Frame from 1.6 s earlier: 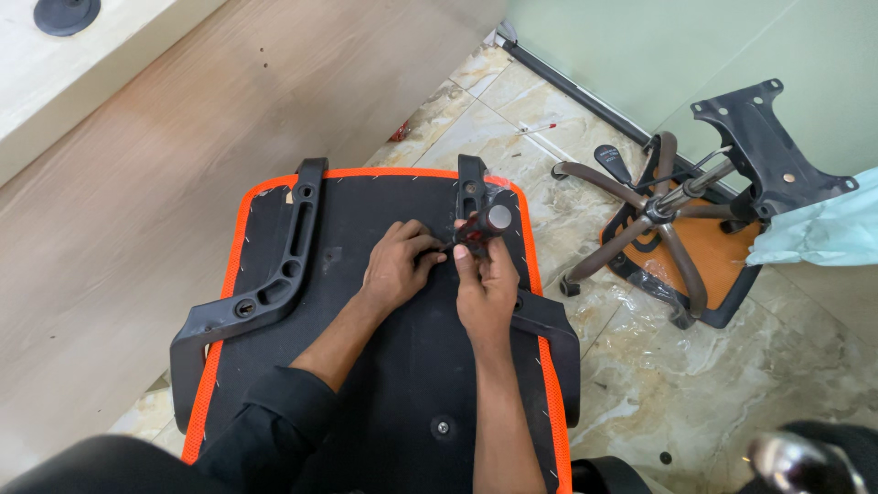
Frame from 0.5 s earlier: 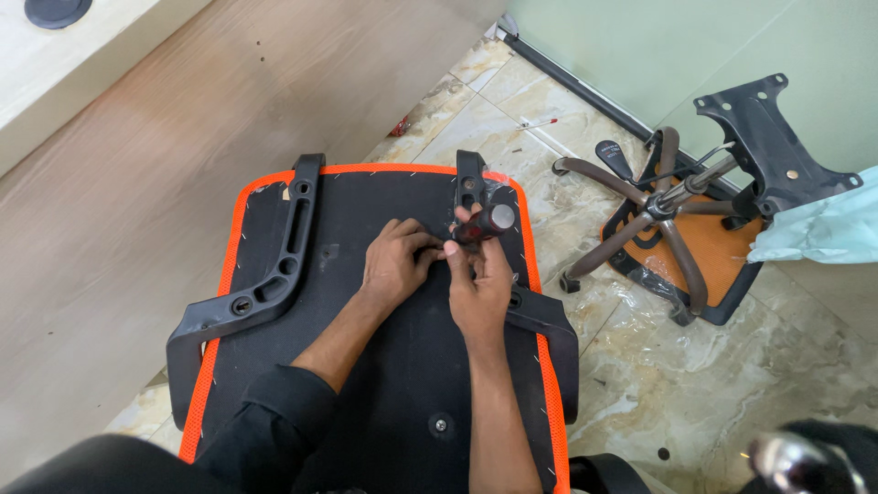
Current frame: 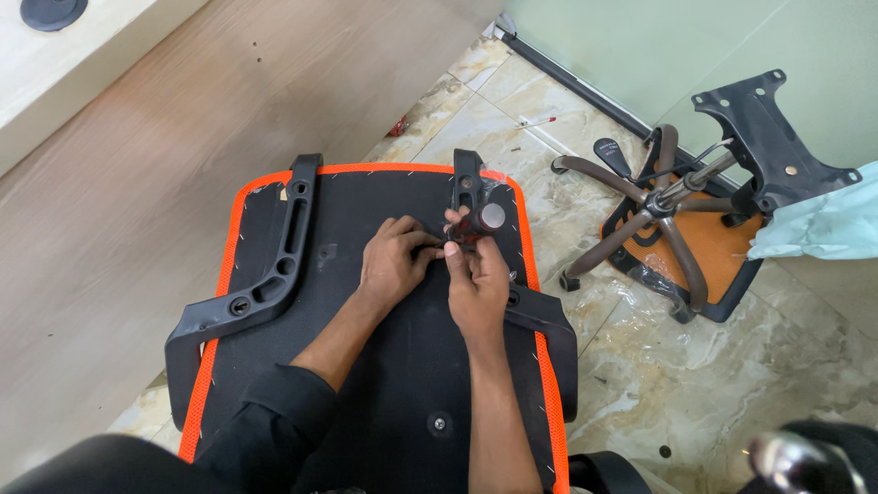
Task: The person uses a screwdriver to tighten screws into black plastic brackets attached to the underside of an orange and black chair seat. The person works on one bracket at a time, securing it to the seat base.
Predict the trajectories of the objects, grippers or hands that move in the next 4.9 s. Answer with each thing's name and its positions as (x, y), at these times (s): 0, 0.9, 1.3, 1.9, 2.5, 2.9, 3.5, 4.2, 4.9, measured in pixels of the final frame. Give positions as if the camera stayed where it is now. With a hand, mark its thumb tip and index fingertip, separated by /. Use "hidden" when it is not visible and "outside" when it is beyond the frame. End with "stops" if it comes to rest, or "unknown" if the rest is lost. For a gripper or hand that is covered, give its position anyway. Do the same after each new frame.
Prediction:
red and black screwdriver: (475, 226) (483, 220) (487, 227) (477, 236) (491, 230) (484, 235) (479, 239) (442, 242) (486, 222)
right hand: (448, 244)/(459, 213) (457, 239)/(469, 213) (447, 239)/(464, 221) (439, 240)/(458, 225) (454, 238)/(479, 210) (450, 240)/(471, 216) (440, 242)/(470, 221) (416, 250)/(444, 242) (452, 235)/(464, 225)

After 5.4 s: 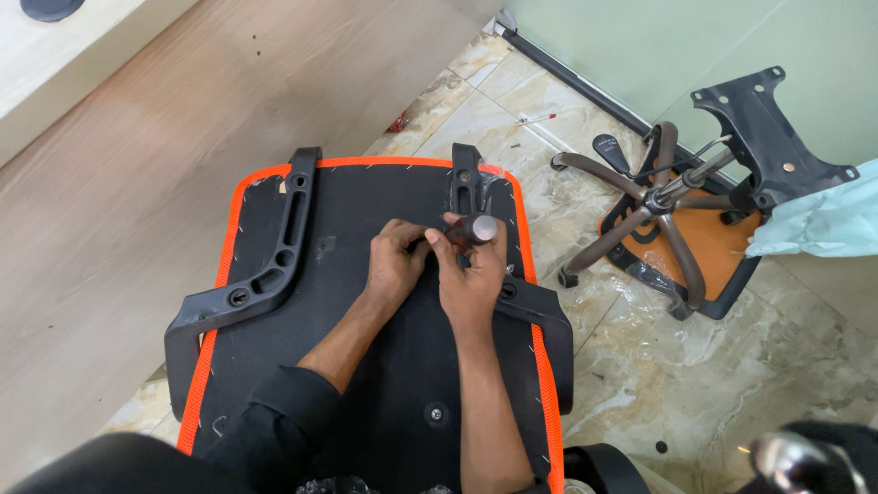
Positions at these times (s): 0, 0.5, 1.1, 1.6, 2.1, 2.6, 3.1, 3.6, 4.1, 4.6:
red and black screwdriver: (465, 232) (492, 217) (481, 224) (477, 218) (472, 216) (453, 200) (450, 199) (435, 206) (474, 214) (462, 213)
right hand: (430, 233)/(446, 217) (452, 228)/(471, 205) (446, 230)/(458, 214) (442, 230)/(455, 211) (436, 231)/(452, 219) (428, 231)/(444, 210) (442, 223)/(448, 205) (432, 229)/(443, 204) (450, 230)/(463, 203) (444, 231)/(452, 207)

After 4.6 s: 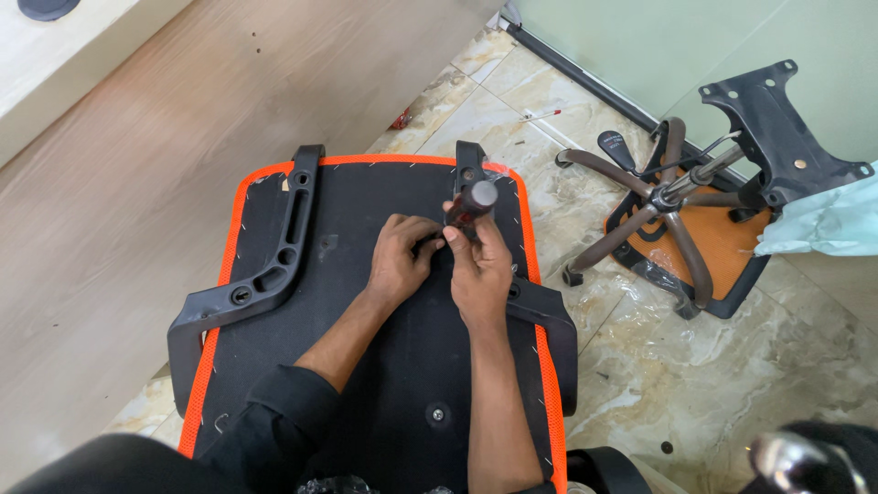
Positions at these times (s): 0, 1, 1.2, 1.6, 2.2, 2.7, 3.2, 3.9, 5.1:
red and black screwdriver: (465, 210) (484, 214) (471, 206) (479, 207) (494, 206) (492, 205) (494, 202) (492, 225) (479, 208)
right hand: (447, 228)/(455, 203) (455, 227)/(477, 195) (451, 225)/(458, 197) (454, 225)/(462, 200) (463, 228)/(488, 190) (462, 227)/(480, 195) (454, 227)/(477, 199) (447, 227)/(476, 197) (451, 226)/(463, 204)

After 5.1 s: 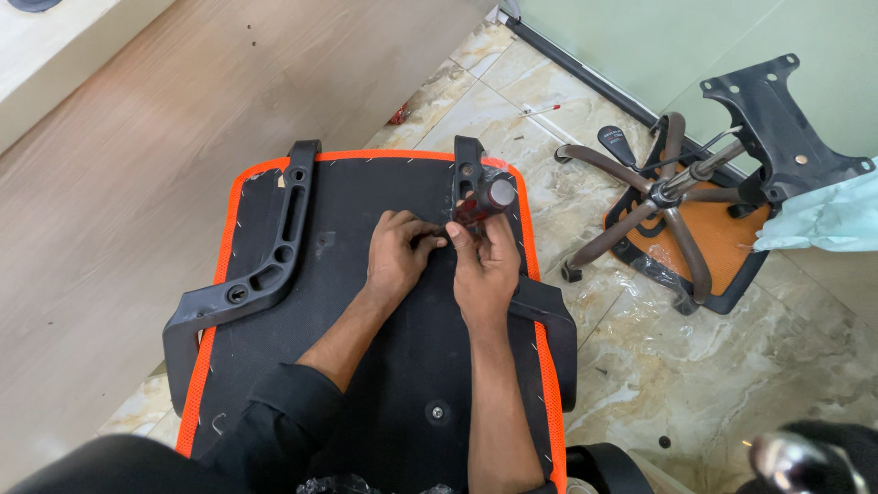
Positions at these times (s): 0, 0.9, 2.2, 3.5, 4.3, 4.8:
red and black screwdriver: (477, 207) (486, 214) (473, 206) (488, 221) (517, 214) (511, 215)
left hand: (441, 237)/(435, 229) (441, 238)/(434, 230) (431, 235)/(434, 223) (425, 232)/(433, 217) (443, 231)/(445, 205) (448, 238)/(444, 217)
right hand: (450, 225)/(461, 203) (449, 223)/(473, 199) (441, 226)/(454, 202) (458, 233)/(496, 193) (487, 226)/(511, 202) (479, 233)/(521, 200)

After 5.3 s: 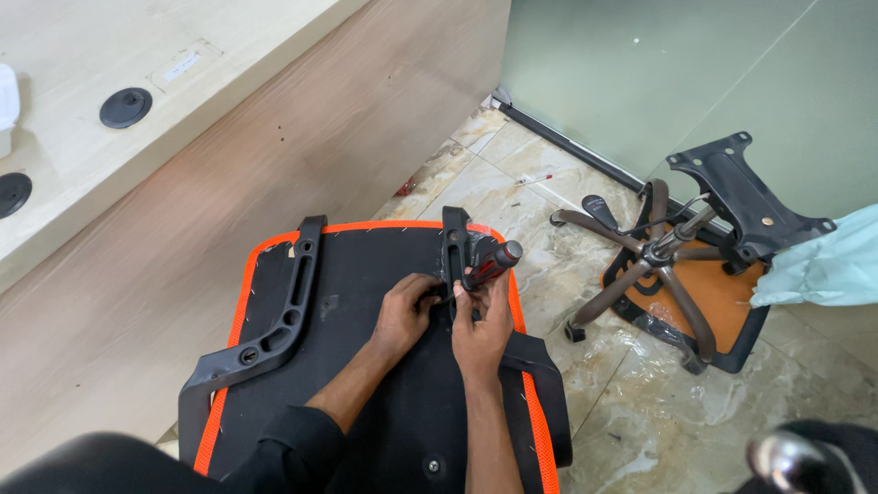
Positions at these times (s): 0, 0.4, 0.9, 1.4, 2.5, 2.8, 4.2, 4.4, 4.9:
red and black screwdriver: (484, 272) (490, 268) (493, 270) (490, 269) (471, 256) (464, 240) (460, 262) (451, 256) (445, 240)
left hand: (429, 298)/(438, 283) (428, 300)/(440, 291) (424, 296)/(433, 286) (434, 307)/(433, 291) (434, 301)/(433, 290) (433, 301)/(430, 291) (425, 296)/(429, 289) (425, 295)/(427, 287) (428, 301)/(423, 293)
right hand: (460, 289)/(501, 256) (463, 286)/(506, 253) (467, 285)/(515, 254) (462, 285)/(502, 254) (447, 278)/(487, 246) (442, 267)/(474, 232) (432, 274)/(450, 255) (429, 272)/(444, 252) (436, 265)/(447, 234)

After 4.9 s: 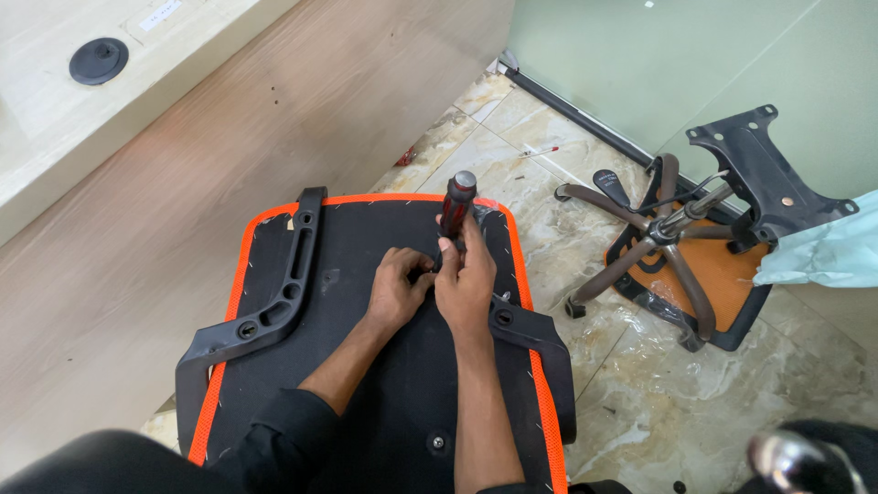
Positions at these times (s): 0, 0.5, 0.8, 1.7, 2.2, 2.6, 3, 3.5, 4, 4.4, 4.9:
red and black screwdriver: (454, 213) (475, 229) (452, 229) (467, 234) (466, 232) (475, 237) (467, 237) (476, 232) (472, 234) (461, 228) (460, 231)
right hand: (443, 240)/(457, 206) (443, 242)/(460, 216) (430, 249)/(445, 235) (445, 251)/(469, 228) (439, 250)/(455, 243) (435, 250)/(457, 232) (443, 254)/(452, 229) (452, 251)/(464, 228) (438, 249)/(458, 231) (428, 253)/(454, 231) (445, 255)/(459, 225)

